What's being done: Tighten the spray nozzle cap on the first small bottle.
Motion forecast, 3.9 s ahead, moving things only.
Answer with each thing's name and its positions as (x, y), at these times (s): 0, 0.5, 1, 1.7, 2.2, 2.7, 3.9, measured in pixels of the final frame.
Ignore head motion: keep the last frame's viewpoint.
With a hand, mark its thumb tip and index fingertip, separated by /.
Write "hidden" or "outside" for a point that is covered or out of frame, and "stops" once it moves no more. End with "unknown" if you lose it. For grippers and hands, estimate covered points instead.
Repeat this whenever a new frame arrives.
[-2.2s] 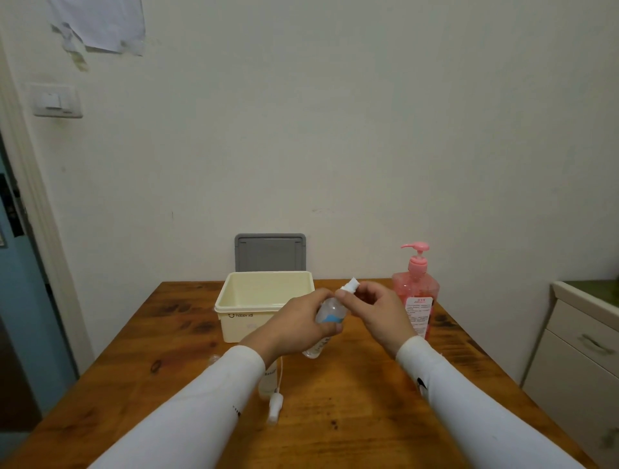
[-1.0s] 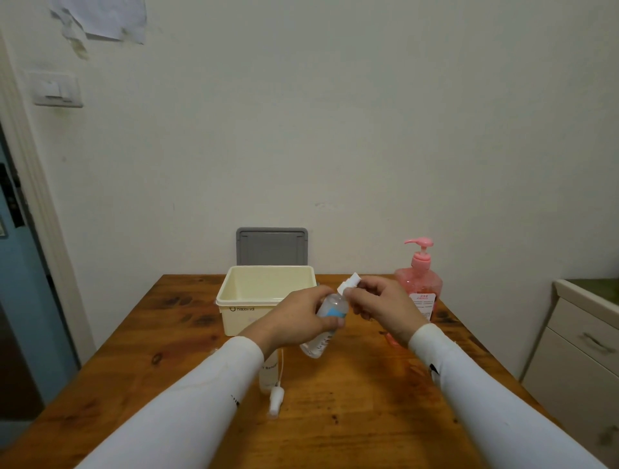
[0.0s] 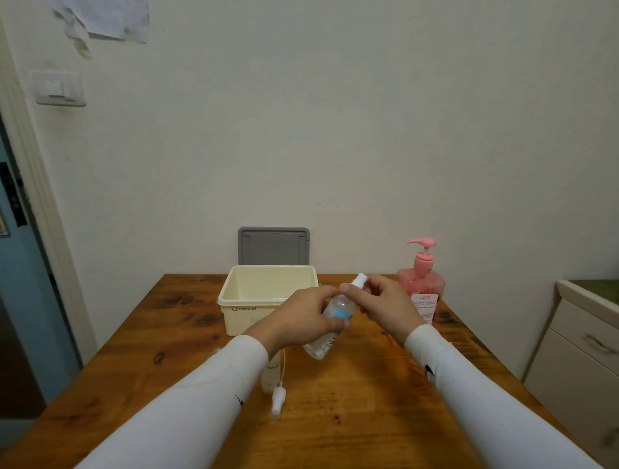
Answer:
small clear bottle with blue label: (331, 325) (325, 328) (323, 329) (326, 328) (325, 328) (330, 325) (346, 313)
white spray nozzle cap: (358, 282) (356, 295) (356, 298) (360, 299) (359, 300) (364, 292) (359, 261)
left hand: (351, 318)/(348, 290) (346, 324)/(343, 297) (345, 326)/(344, 298) (348, 328)/(347, 300) (347, 328)/(346, 300) (351, 322)/(349, 295) (360, 296)/(361, 283)
right hand: (342, 285)/(347, 289) (350, 295)/(343, 293) (346, 298)/(349, 300) (345, 297)/(353, 307) (346, 301)/(352, 306) (344, 286)/(354, 305) (348, 261)/(335, 269)

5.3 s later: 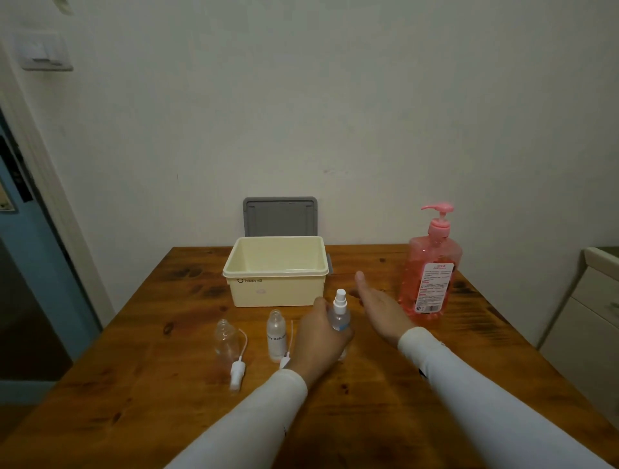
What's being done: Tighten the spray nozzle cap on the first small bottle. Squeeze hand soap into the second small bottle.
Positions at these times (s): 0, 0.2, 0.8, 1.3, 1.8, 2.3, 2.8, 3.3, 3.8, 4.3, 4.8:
small clear bottle with white label: (277, 337) (277, 337) (277, 337) (271, 329) (287, 266) (381, 220) (411, 216) (420, 211) stops
left hand: (352, 324)/(337, 312) (356, 326)/(341, 310) (302, 310)/(282, 278) (276, 325)/(270, 313) (300, 261)/(286, 241) (387, 224)/(376, 216) (409, 227)/(403, 215) (417, 218)/(416, 208) (418, 220)/(418, 206) (417, 222)/(415, 212) (418, 223)/(417, 213)
right hand: (358, 269)/(345, 288) (361, 273)/(349, 291) (373, 269)/(364, 279) (379, 268)/(371, 277) (414, 221)/(393, 238) (479, 162)/(454, 185) (448, 172)/(433, 198) (432, 191)/(427, 212) (435, 191)/(430, 207) (435, 200)/(429, 208) (433, 203)/(422, 209)

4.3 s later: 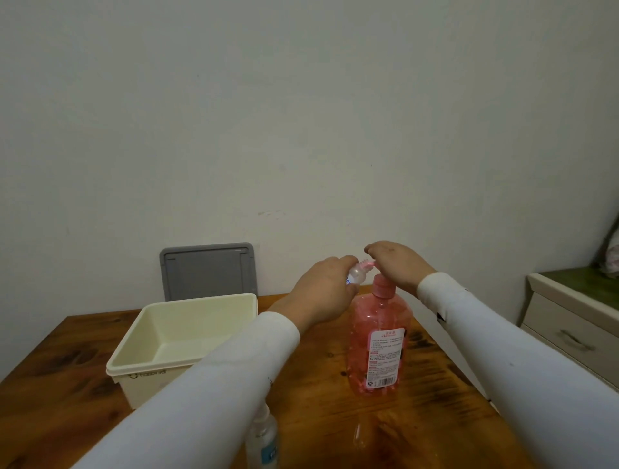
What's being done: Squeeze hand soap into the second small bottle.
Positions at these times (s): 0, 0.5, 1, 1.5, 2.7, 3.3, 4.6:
right hand: (378, 252)/(373, 259) (375, 256)/(364, 261) (375, 264)/(361, 257) (377, 277)/(360, 258) (373, 261)/(362, 258) stops

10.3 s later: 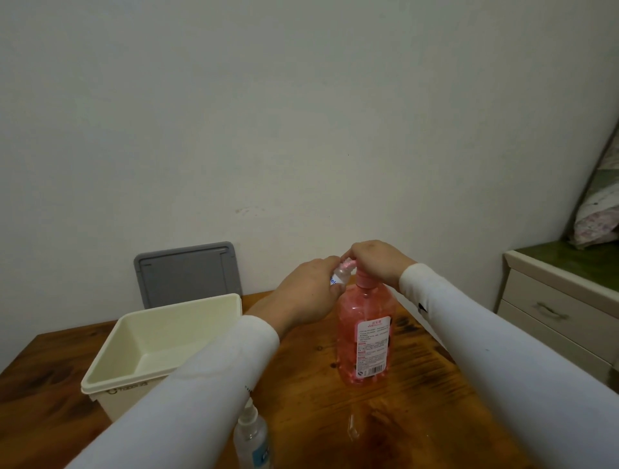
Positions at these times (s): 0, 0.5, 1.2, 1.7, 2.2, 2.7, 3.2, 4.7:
left hand: (345, 280)/(344, 269) (346, 279)/(345, 264) (346, 278)/(345, 263) (346, 279)/(345, 265) (346, 279)/(345, 265) (346, 276)/(345, 261) (345, 276)/(344, 260) (340, 274)/(337, 256)
right hand: (361, 270)/(345, 260) (356, 258)/(344, 256) (356, 260)/(344, 259) (359, 267)/(343, 261) (361, 270)/(345, 259) (358, 264)/(344, 256) (358, 264)/(343, 255) (359, 243)/(348, 240)

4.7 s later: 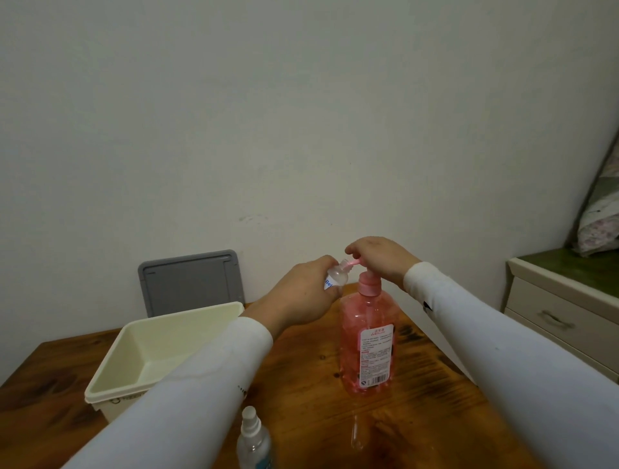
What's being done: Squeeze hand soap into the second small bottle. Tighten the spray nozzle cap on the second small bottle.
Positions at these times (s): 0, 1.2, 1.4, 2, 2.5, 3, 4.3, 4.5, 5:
small clear bottle with white label: (334, 278) (242, 298) (191, 333) (87, 427) outside (72, 460) (124, 459) (129, 457) (141, 456)
white spray nozzle with dip tube: hidden outside outside outside outside (154, 378) (162, 356) (161, 364) (177, 356)
left hand: (343, 282)/(339, 265) (257, 286)/(246, 262) (209, 321)/(198, 286) (102, 416)/(98, 371) (71, 458)/(68, 404) (90, 447)/(84, 394) (147, 445)/(144, 390) (151, 444)/(150, 387) (165, 439)/(168, 378)
right hand: (361, 251)/(351, 248) (305, 234)/(303, 245) (248, 287)/(253, 275) outside outside (118, 420)/(123, 383) (127, 390)/(136, 333) (130, 395)/(135, 343) (128, 399)/(148, 346)

